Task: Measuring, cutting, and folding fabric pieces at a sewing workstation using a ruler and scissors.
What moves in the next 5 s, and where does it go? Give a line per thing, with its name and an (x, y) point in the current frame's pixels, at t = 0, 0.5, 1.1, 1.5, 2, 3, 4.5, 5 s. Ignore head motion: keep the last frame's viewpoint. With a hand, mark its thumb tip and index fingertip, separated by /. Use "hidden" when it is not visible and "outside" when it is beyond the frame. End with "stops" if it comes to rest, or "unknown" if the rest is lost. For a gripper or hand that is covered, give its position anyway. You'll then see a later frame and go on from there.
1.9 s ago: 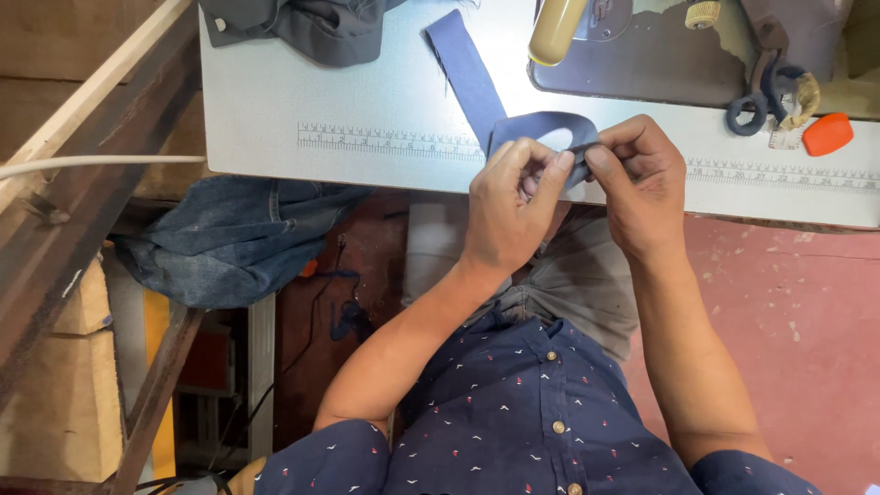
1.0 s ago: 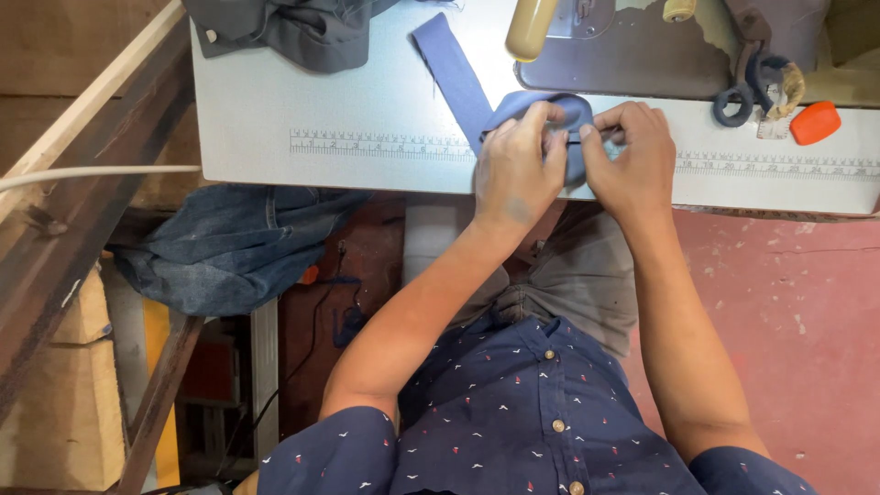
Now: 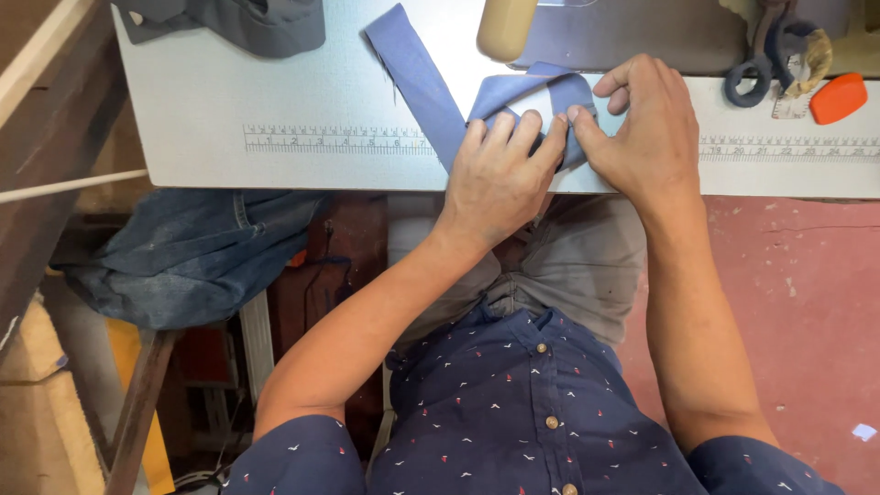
blue fabric strip: (557, 102) (566, 110) (569, 117) (571, 110) (567, 113) (578, 142) (543, 95) (544, 109)
left hand: (551, 142)/(561, 114) (551, 130)/(549, 128) (550, 146)/(551, 125) (546, 143)/(550, 127) (548, 143)/(548, 130) (567, 150)/(556, 139) (520, 163)/(523, 129) (519, 170)/(520, 136)
right hand: (582, 113)/(605, 97) (586, 115)/(610, 91) (597, 115)/(614, 90) (614, 105)/(622, 88) (608, 112)/(609, 91) (606, 103)/(616, 98) (549, 128)/(563, 118) (566, 124)/(573, 108)

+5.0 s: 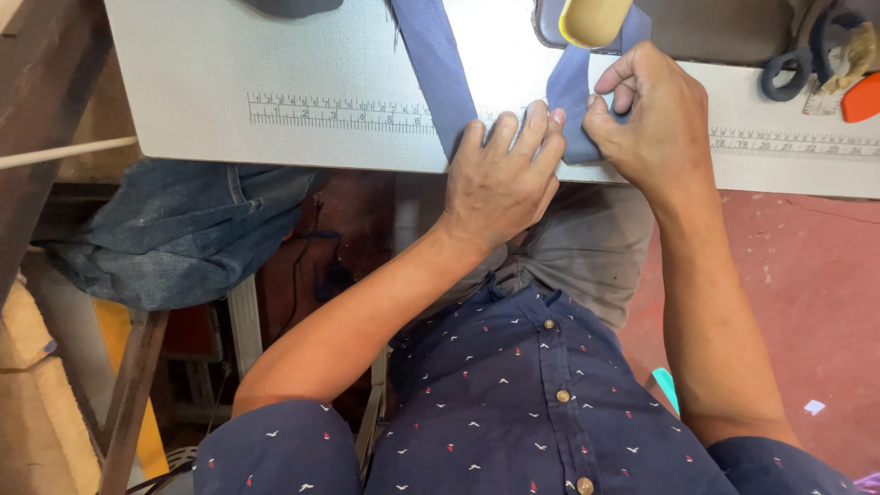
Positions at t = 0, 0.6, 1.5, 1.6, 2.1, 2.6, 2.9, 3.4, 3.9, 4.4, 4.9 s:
blue fabric strip: (572, 91) (576, 90) (603, 14) stops
blue fabric strip: (437, 69) (437, 69) (442, 82) (440, 86) (487, 109) (444, 110) (474, 120) (472, 95) (456, 93) (449, 108) (469, 102)
left hand: (551, 156)/(556, 120) (549, 155)/(553, 129) (421, 40)/(402, 64) (428, 52)/(418, 70) (472, 123)/(453, 135) (364, 39)/(388, 13) (453, 130)/(420, 90) (476, 139)/(475, 148) (461, 146)/(457, 154) (426, 140)/(395, 107) (454, 115)/(415, 52)
right hand: (600, 109)/(609, 92) (612, 108)/(619, 86) (556, 149)/(559, 129) (548, 142)/(548, 120) (499, 158)/(508, 111) (485, 187)/(486, 177) (516, 135)/(519, 133) (510, 121)/(516, 126) (477, 137)/(490, 131) (470, 119)/(482, 129) (482, 86)/(489, 96)

